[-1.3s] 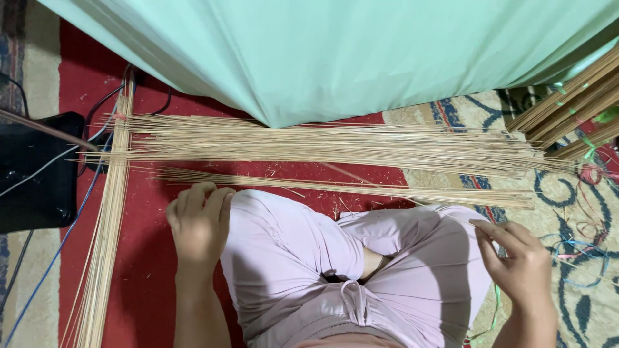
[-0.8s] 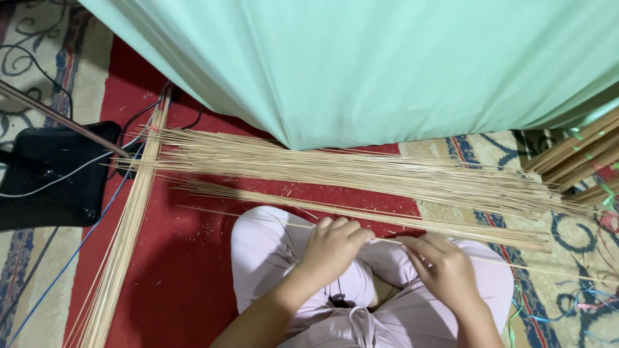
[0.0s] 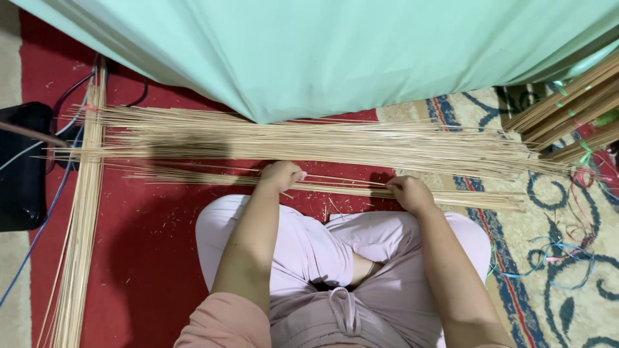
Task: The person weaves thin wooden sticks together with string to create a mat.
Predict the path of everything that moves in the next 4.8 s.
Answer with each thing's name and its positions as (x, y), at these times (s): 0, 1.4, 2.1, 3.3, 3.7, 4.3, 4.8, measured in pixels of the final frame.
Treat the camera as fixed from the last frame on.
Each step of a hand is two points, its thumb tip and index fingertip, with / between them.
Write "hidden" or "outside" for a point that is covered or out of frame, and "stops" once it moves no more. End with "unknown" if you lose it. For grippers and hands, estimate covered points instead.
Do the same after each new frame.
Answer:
thin wooden stick: hidden hidden hidden (325, 195) (299, 207) (286, 227) (260, 230)
left hand: (302, 174)/(302, 180) (302, 162)/(300, 158) (305, 163)/(304, 155) (321, 197)/(311, 200) (227, 209)/(225, 206) (195, 204)/(187, 235) (244, 213)/(233, 233)
right hand: (389, 187)/(387, 184) (384, 167)/(385, 165) (383, 164)/(383, 162) (387, 201)/(384, 196) (450, 224)/(447, 216) (475, 239)/(469, 226) (457, 239)/(455, 231)

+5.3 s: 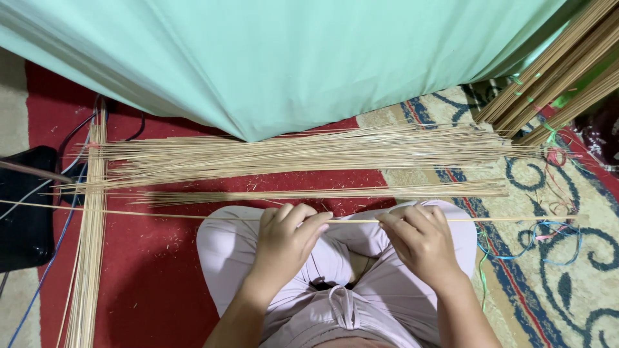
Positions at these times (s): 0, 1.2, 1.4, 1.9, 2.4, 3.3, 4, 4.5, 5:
thin wooden stick: (290, 220) (328, 218) (328, 219) (316, 216) (309, 217) (342, 223) (341, 214) (347, 216) (352, 223)
left hand: (324, 225)/(328, 219) (314, 220)/(324, 214) (312, 220)/(323, 213) (298, 218)/(304, 210) (289, 219)/(292, 219) (313, 230)/(317, 218) (322, 209)/(322, 212) (304, 213)/(307, 211) (339, 220)/(334, 218)
right hand: (384, 223)/(381, 219) (375, 218)/(372, 215) (390, 213)/(386, 210) (438, 196)/(433, 192) (535, 208)/(497, 202) (385, 226)/(374, 219) (389, 222)/(386, 214) (400, 222)/(403, 216) (384, 227)/(384, 222)

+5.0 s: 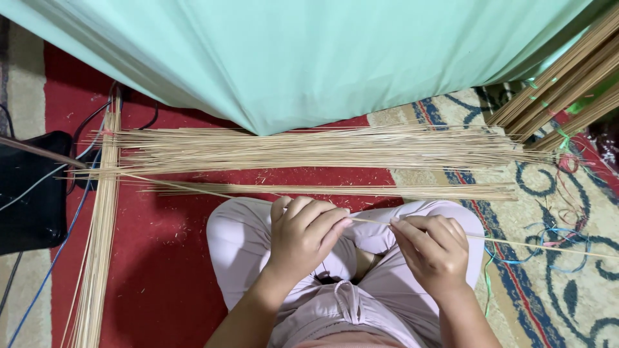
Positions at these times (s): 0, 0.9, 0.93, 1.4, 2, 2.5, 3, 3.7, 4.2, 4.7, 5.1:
thin wooden stick: (363, 220) (364, 221) (365, 221) (367, 227) (370, 226) (371, 225) (369, 224) (349, 206) (348, 207) (341, 191) (336, 180)
left hand: (350, 216)/(345, 214) (351, 219)/(347, 221) (352, 220)/(348, 221) (353, 222)/(361, 225) (349, 217)/(352, 222) (351, 223)/(346, 226) (350, 220)/(343, 222) (302, 210)/(303, 204) (310, 211)/(306, 182) (241, 189)/(236, 191) (310, 179)/(310, 180)
right hand: (394, 226)/(394, 221) (392, 227)/(394, 224) (391, 228)/(393, 224) (384, 234)/(387, 229) (383, 230)/(387, 227) (385, 228)/(388, 226) (387, 229)/(391, 224) (402, 219)/(398, 207) (382, 213)/(375, 211) (436, 205)/(436, 200) (382, 184)/(378, 179)

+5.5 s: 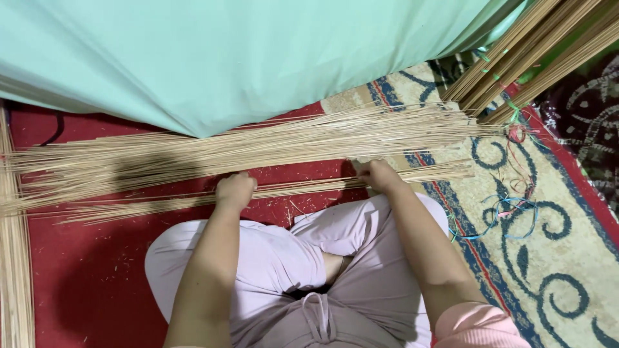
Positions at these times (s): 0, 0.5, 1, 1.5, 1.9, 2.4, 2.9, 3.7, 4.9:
thin wooden stick: hidden hidden hidden hidden (279, 157) (273, 162) (260, 165) (251, 174) (237, 233)
left hand: (249, 188)/(254, 192) (260, 190)/(259, 189) (259, 172)/(257, 165) (258, 172)/(257, 166) (254, 165)/(253, 163) (276, 167)/(275, 163) (217, 175)/(213, 175) (238, 183)/(233, 180) (184, 241)/(184, 241)
right hand: (359, 179)/(358, 176) (360, 178)/(362, 176) (360, 157)/(358, 150) (356, 157)/(357, 153) (355, 154)/(355, 148) (354, 159)/(354, 155) (396, 155)/(394, 149) (388, 165)/(388, 161) (396, 213)/(403, 208)

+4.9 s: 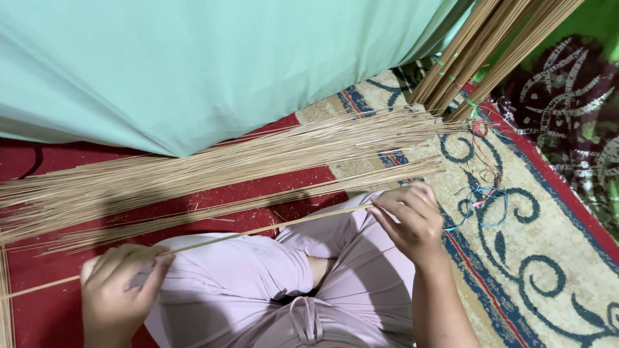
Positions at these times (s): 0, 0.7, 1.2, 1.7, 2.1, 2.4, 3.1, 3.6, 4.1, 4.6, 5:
thin wooden stick: (218, 241) (211, 244) (176, 254) (200, 247) (190, 252) (203, 256) (239, 240) (265, 236) (255, 237) (250, 266) (253, 267)
left hand: (167, 256)/(167, 256) (195, 246)/(189, 243) (252, 233)/(252, 235) (246, 234)/(246, 236) (202, 248)/(202, 245) (183, 254)/(186, 262) (279, 234)/(277, 233) (291, 229)/(295, 231) (231, 238)/(233, 241) (304, 257)/(274, 260) (280, 252)/(274, 262)
right hand: (367, 208)/(373, 201) (367, 218)/(374, 205) (352, 220)/(344, 213) (347, 218)/(348, 215) (366, 216)/(370, 216) (361, 224)/(357, 223) (341, 233)/(331, 227) (318, 236)/(306, 228) (357, 219)/(353, 213) (330, 247)/(328, 241) (327, 251)/(325, 248)

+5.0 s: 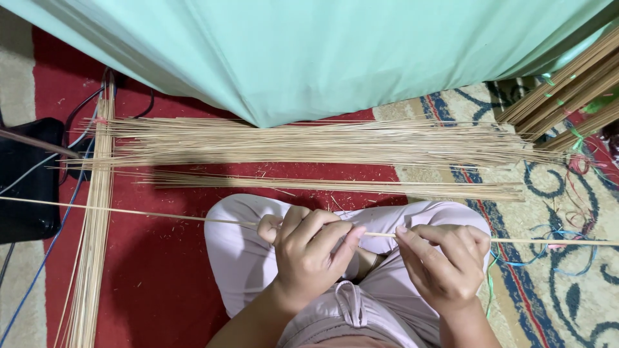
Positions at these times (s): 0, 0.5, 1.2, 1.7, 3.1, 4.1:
thin wooden stick: (329, 231) (328, 231) (323, 216) (333, 228) (362, 241) (334, 245)
left hand: (360, 223)/(350, 232) (360, 239)/(375, 230) (336, 214)/(337, 206) (369, 231)/(369, 223) (375, 249)/(382, 250) (293, 234)/(286, 236)
right hand: (399, 236)/(399, 233) (396, 238)/(394, 229) (415, 224)/(415, 219) (415, 236)/(415, 227) (420, 250)/(422, 246) (422, 246)/(424, 247)

